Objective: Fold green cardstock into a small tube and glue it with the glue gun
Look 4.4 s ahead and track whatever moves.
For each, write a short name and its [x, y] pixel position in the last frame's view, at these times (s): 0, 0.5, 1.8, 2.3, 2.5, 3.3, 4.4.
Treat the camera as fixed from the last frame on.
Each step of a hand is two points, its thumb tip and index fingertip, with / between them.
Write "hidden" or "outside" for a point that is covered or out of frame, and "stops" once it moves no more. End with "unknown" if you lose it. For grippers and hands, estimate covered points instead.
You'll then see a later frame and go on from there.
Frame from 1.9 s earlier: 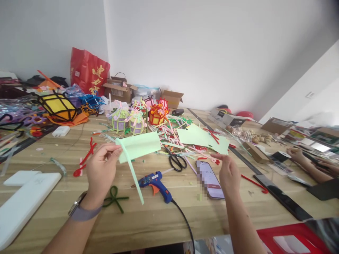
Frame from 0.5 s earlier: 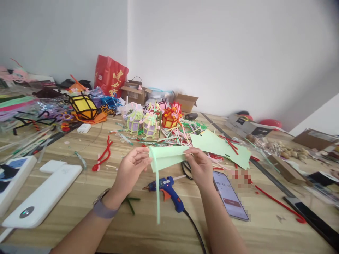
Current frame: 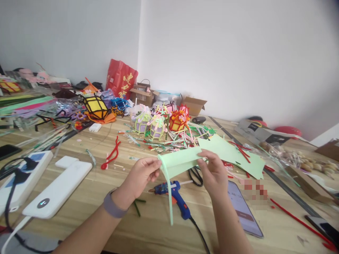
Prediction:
light green cardstock tube with pipe cleaner trim: [181, 161] [173, 144] [177, 145] [180, 147] [173, 145] [167, 145] [151, 135]
blue hot glue gun: [174, 193] [174, 193] [174, 193] [174, 193] [174, 193] [174, 193] [189, 170]
left hand: [164, 161]/[161, 169] [163, 158]/[163, 163] [167, 164]/[162, 171] [169, 166]/[163, 173] [166, 162]/[161, 168] [157, 159]/[156, 159] [151, 150]/[148, 155]
right hand: [199, 158]/[198, 155] [167, 166]/[165, 166] [170, 167]/[168, 170] [173, 168]/[168, 173] [173, 167]/[170, 168] [176, 165]/[167, 165] [181, 176]/[177, 172]

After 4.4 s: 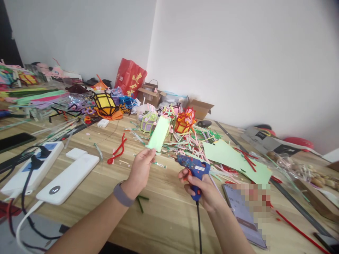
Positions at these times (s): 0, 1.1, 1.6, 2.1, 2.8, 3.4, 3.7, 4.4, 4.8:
light green cardstock tube with pipe cleaner trim: [159, 135] [165, 140] [167, 141] [169, 141] [154, 132] [155, 133] [155, 133] [164, 138] [168, 142]
blue hot glue gun: [195, 171] [191, 172] [191, 172] [191, 172] [185, 189] [179, 195] [182, 197] [179, 186] [179, 186]
left hand: [158, 149]/[155, 154] [163, 156]/[163, 162] [164, 156]/[163, 161] [166, 156]/[164, 161] [153, 145]/[149, 147] [153, 146]/[149, 147] [154, 145]/[150, 146] [159, 152]/[159, 151] [156, 151]/[162, 149]
right hand: [187, 177]/[183, 173] [185, 173]/[181, 181] [186, 173]/[182, 182] [186, 172]/[181, 180] [190, 211]/[184, 194] [185, 217]/[177, 198] [190, 222]/[180, 205] [170, 159]/[167, 157] [170, 160]/[167, 159]

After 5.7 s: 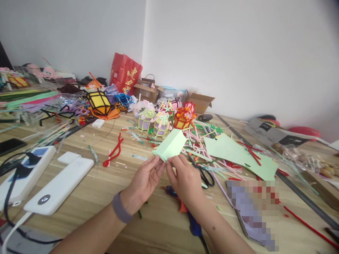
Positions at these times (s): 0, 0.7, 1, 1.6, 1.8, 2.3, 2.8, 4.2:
light green cardstock tube with pipe cleaner trim: [171, 145] [173, 145] [175, 146] [179, 146] [178, 146] [178, 146] [179, 148] [165, 138]
left hand: [159, 157]/[159, 155] [159, 159]/[159, 157] [159, 159]/[160, 157] [161, 160]/[162, 159] [161, 159]/[163, 157] [161, 161]/[162, 159] [166, 160]/[166, 159] [149, 147]/[148, 146]
right hand: [169, 162]/[168, 167] [166, 163]/[164, 167] [167, 164]/[165, 169] [169, 165]/[168, 169] [169, 165]/[168, 169] [169, 166]/[168, 169] [170, 167]/[170, 171] [180, 148]/[180, 156]

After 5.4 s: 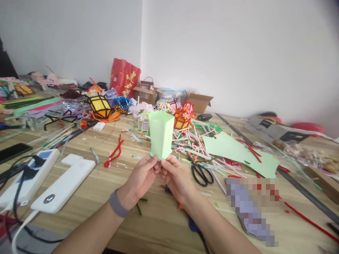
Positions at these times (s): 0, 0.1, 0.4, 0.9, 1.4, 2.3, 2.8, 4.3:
light green cardstock tube with pipe cleaner trim: [160, 134] [154, 133] [156, 136] [153, 135] [158, 137] [155, 138] [149, 135] [161, 137]
left hand: [159, 155]/[156, 161] [157, 154]/[154, 158] [156, 156]/[155, 156] [152, 159]/[152, 157] [150, 156]/[151, 154] [164, 162]/[159, 169] [156, 152]/[158, 152] [159, 156]/[157, 153]
right hand: [162, 160]/[162, 162] [163, 160]/[163, 159] [170, 154]/[169, 160] [165, 159]/[165, 161] [172, 151]/[171, 158] [166, 160]/[163, 164] [167, 158]/[166, 160] [163, 164]/[164, 167]

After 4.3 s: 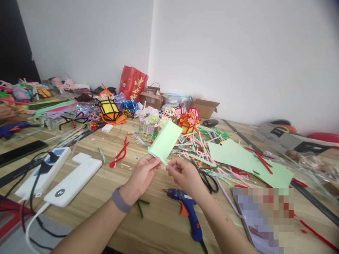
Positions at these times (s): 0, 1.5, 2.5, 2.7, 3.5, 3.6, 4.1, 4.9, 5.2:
light green cardstock tube with pipe cleaner trim: [165, 140] [178, 159] [180, 158] [179, 159] [177, 159] [174, 156] [176, 159] [173, 156] [173, 157]
left hand: [162, 159]/[160, 156] [164, 165]/[164, 160] [164, 164]/[165, 160] [164, 164]/[165, 159] [163, 164]/[165, 162] [161, 163]/[163, 161] [163, 164]/[163, 161] [160, 161]/[160, 158] [161, 161]/[161, 158]
right hand: [166, 167]/[167, 171] [187, 168]/[184, 164] [187, 168]/[185, 165] [186, 169]/[184, 163] [187, 167]/[182, 164] [199, 166]/[193, 161] [255, 187]/[244, 196] [297, 226]/[264, 230] [285, 225]/[261, 238]

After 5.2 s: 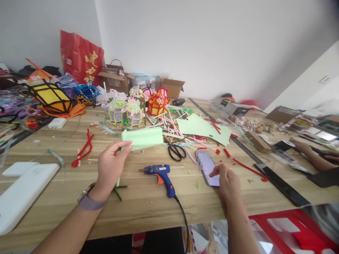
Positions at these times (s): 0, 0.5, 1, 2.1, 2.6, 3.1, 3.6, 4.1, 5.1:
light green cardstock tube with pipe cleaner trim: [143, 138] [146, 140] [150, 144] [151, 144] [150, 145] [151, 145] stops
left hand: [131, 145]/[131, 143] [134, 148]/[136, 146] [141, 153]/[144, 149] [141, 152]/[144, 149] [141, 152]/[144, 150] [139, 152]/[142, 149] [139, 151]/[141, 147] [136, 148]/[139, 145] [137, 151]/[141, 149]
right hand: [225, 164]/[213, 177] [160, 148]/[157, 142] [158, 150]/[156, 150] [158, 153]/[155, 151] [158, 152]/[156, 148] [159, 153]/[157, 148] [160, 151]/[158, 148] stops

